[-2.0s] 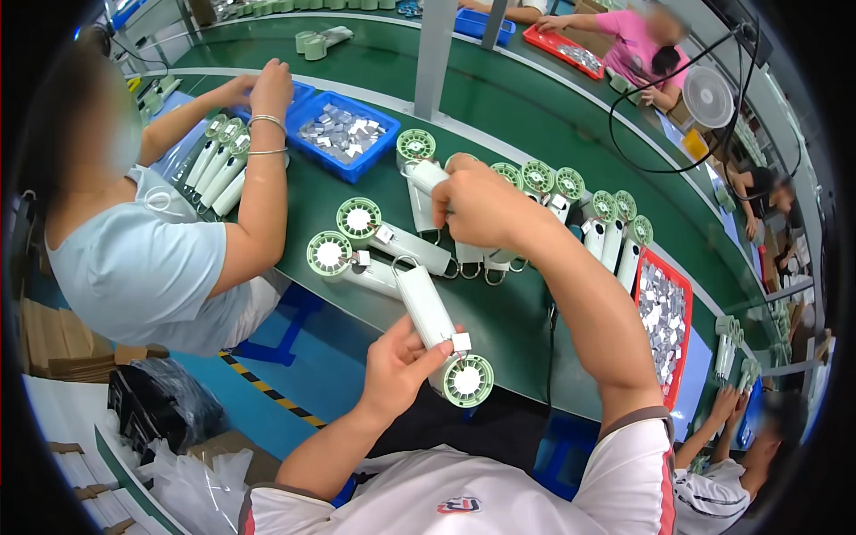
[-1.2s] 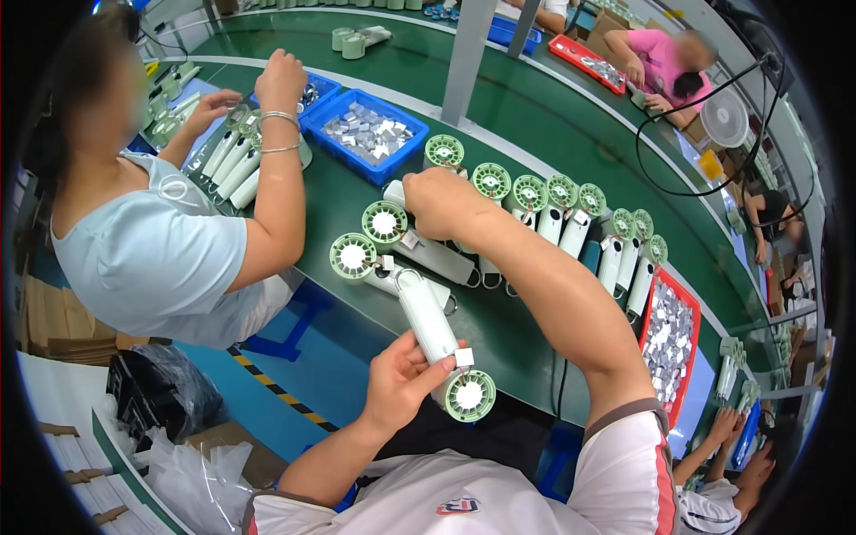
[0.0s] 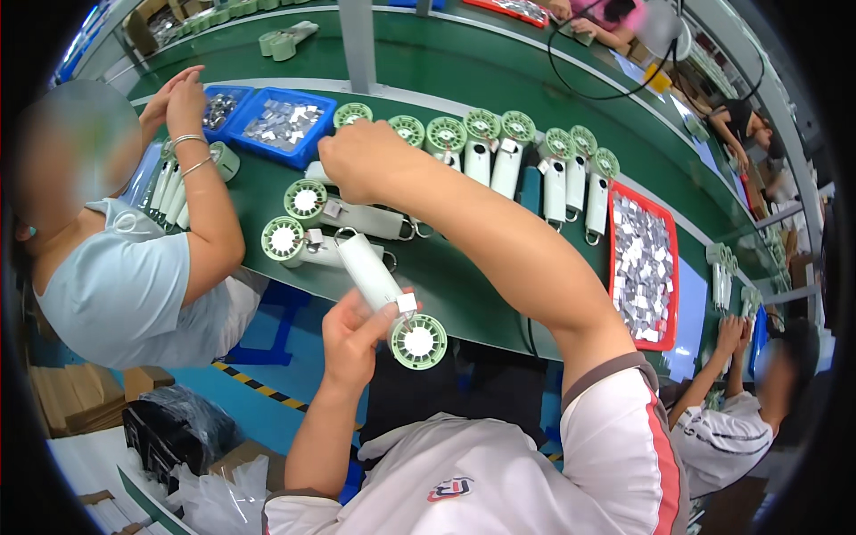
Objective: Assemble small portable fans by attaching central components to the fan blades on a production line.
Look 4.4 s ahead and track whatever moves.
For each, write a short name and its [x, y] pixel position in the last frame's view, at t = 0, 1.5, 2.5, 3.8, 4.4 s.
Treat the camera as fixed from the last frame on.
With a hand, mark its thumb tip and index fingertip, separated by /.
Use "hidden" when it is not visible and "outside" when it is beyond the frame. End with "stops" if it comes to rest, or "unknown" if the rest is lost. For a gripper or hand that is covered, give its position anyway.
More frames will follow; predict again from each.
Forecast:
mint green handheld fan: [388, 296] [428, 319] [478, 308] [497, 305] [514, 312]
mint green folded handheld fan: [318, 173] [372, 174] stops
teal electric screwdriver: [530, 191] [530, 191] [530, 191] [530, 212] [544, 213]
left hand: [389, 307]/[390, 279] [410, 319]/[434, 303] [503, 281]/[490, 280] [489, 266]/[497, 235] [502, 278]/[515, 243]
right hand: [354, 179]/[346, 164] [469, 352]/[486, 306] [485, 351]/[509, 326] [538, 323]/[552, 308] [571, 309]/[578, 286]

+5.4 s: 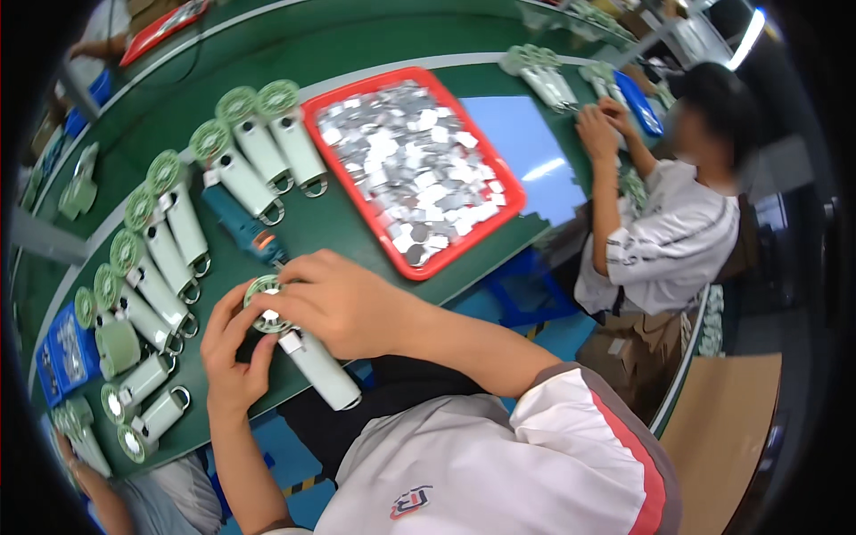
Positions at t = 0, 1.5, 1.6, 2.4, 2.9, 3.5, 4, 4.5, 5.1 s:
mint green handheld fan: [302, 348] [258, 350] [260, 350] [272, 352] [280, 350] [284, 351] [284, 347] [304, 348] [287, 347]
left hand: [270, 336]/[265, 302] [225, 346]/[206, 301] [227, 345]/[208, 299] [239, 349]/[223, 301] [243, 349]/[230, 298] [245, 354]/[234, 299] [247, 350]/[237, 296] [266, 355]/[263, 303] [251, 355]/[244, 300]
right hand: [299, 321]/[263, 299] [534, 236]/[541, 224] [535, 236]/[540, 223] [539, 243]/[544, 228] [541, 239]/[545, 229] [536, 238]/[541, 225] [541, 237]/[547, 226] [552, 239]/[551, 232] [549, 221]/[550, 215]

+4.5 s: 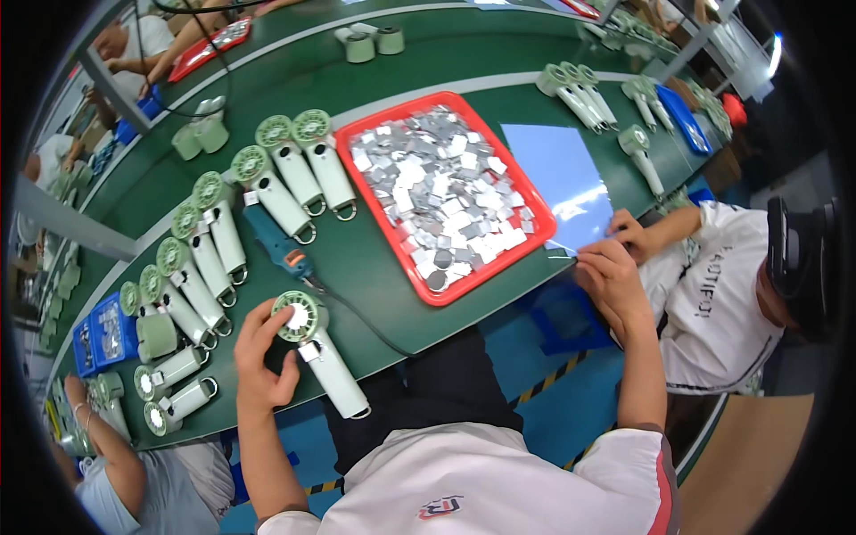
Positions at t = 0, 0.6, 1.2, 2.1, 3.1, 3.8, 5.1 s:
light blue sheet of pads: [562, 182] [550, 178] [546, 170] stops
small blue square pad: hidden hidden [378, 303] [322, 363] [319, 367] [309, 360] [321, 305]
left hand: [288, 357]/[289, 311] [274, 356]/[272, 307] [301, 352]/[291, 309] [300, 363]/[296, 337] [310, 379]/[282, 351] [304, 369]/[281, 351] [298, 352]/[286, 286]
right hand: [585, 266]/[584, 258] [581, 247]/[582, 240] [397, 302]/[379, 292] [342, 367]/[315, 371] [331, 363]/[316, 350] [322, 354]/[310, 338] [338, 308]/[328, 299]

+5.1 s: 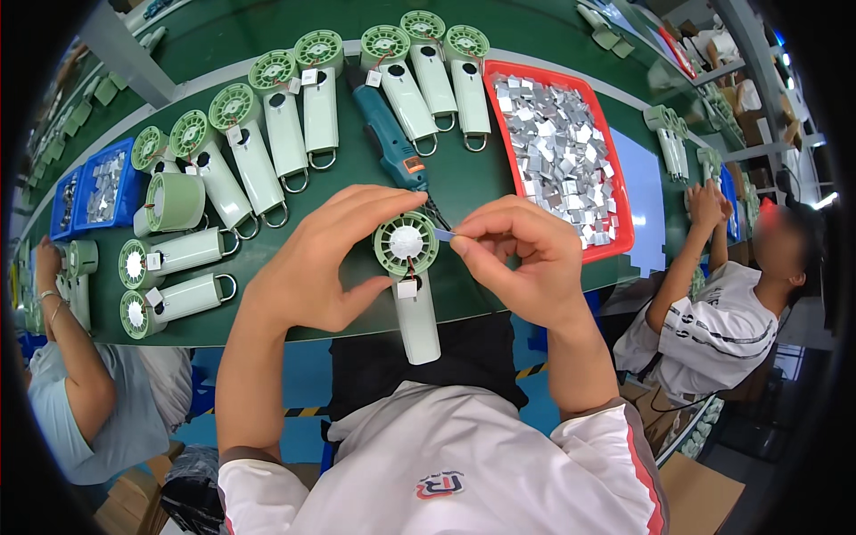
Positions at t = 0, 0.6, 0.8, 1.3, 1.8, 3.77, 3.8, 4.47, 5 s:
small blue square pad: [444, 235] [414, 233] [407, 236] stops
left hand: [383, 279]/[418, 199] [393, 273]/[402, 190] [393, 273]/[399, 195] [395, 271]/[381, 212] [392, 268]/[381, 226] [389, 268]/[382, 229] [389, 268]/[382, 229] [388, 266]/[390, 231] [386, 265]/[395, 233]
right hand: [462, 246]/[459, 233] [419, 235]/[420, 226] [410, 237]/[412, 230] [404, 233]/[407, 229] [407, 233]/[412, 229] [411, 233]/[418, 227] stops

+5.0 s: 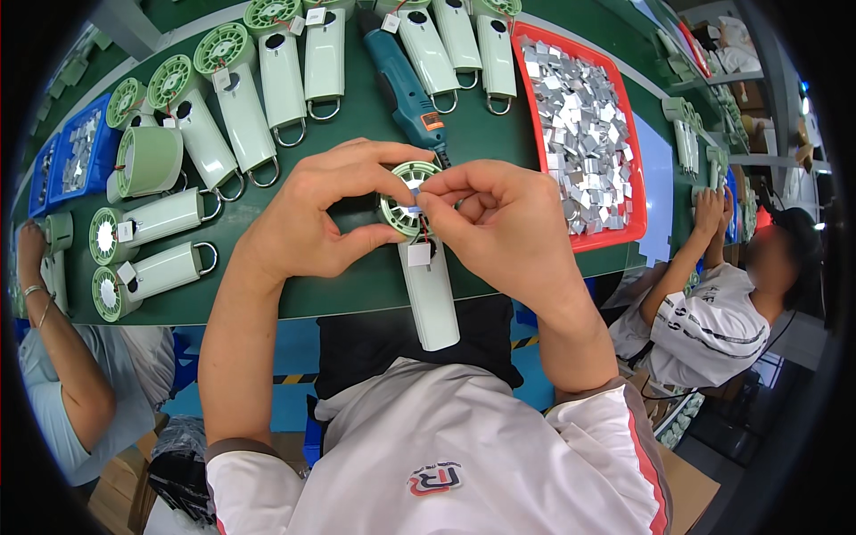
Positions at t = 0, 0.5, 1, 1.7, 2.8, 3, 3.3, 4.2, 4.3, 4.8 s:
mint green handheld fan: [425, 258] [426, 259] [426, 259] [427, 258] [430, 256] [427, 260] [427, 261] [442, 261] stops
small silver square plate: hidden hidden hidden hidden hidden hidden [570, 189] [467, 222] [449, 234] [426, 272]
left hand: [392, 234]/[406, 199] [397, 239]/[404, 201] [392, 236]/[405, 203] [393, 237]/[392, 192] [382, 236]/[388, 194] [384, 240]/[389, 197] [387, 240]/[401, 164] [369, 230]/[403, 153] [363, 224]/[384, 162] [408, 285]/[418, 259]
right hand: [429, 200]/[430, 190] [434, 198]/[436, 189] [463, 189]/[452, 166] [445, 196]/[428, 175] [534, 191]/[540, 179] [569, 186]/[576, 178] [557, 177]/[570, 166] [470, 235]/[483, 223] [468, 257]/[469, 239] [459, 307]/[443, 281]

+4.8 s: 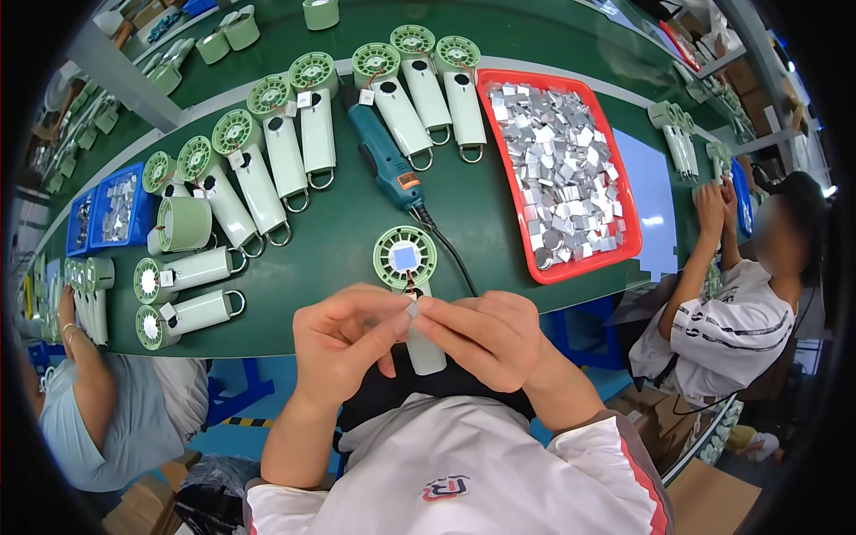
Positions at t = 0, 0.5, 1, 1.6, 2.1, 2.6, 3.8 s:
small silver square plate: [412, 309] [411, 317] [419, 320] [422, 256] [412, 250] stops
left hand: [399, 321]/[404, 299] [393, 318]/[387, 294] [395, 320]/[392, 275] [391, 294]/[410, 221] [393, 291]/[405, 209] stops
right hand: [446, 338]/[423, 316] [427, 326]/[417, 302] [440, 319]/[430, 300] [434, 269]/[425, 239] [426, 262]/[414, 236] stops

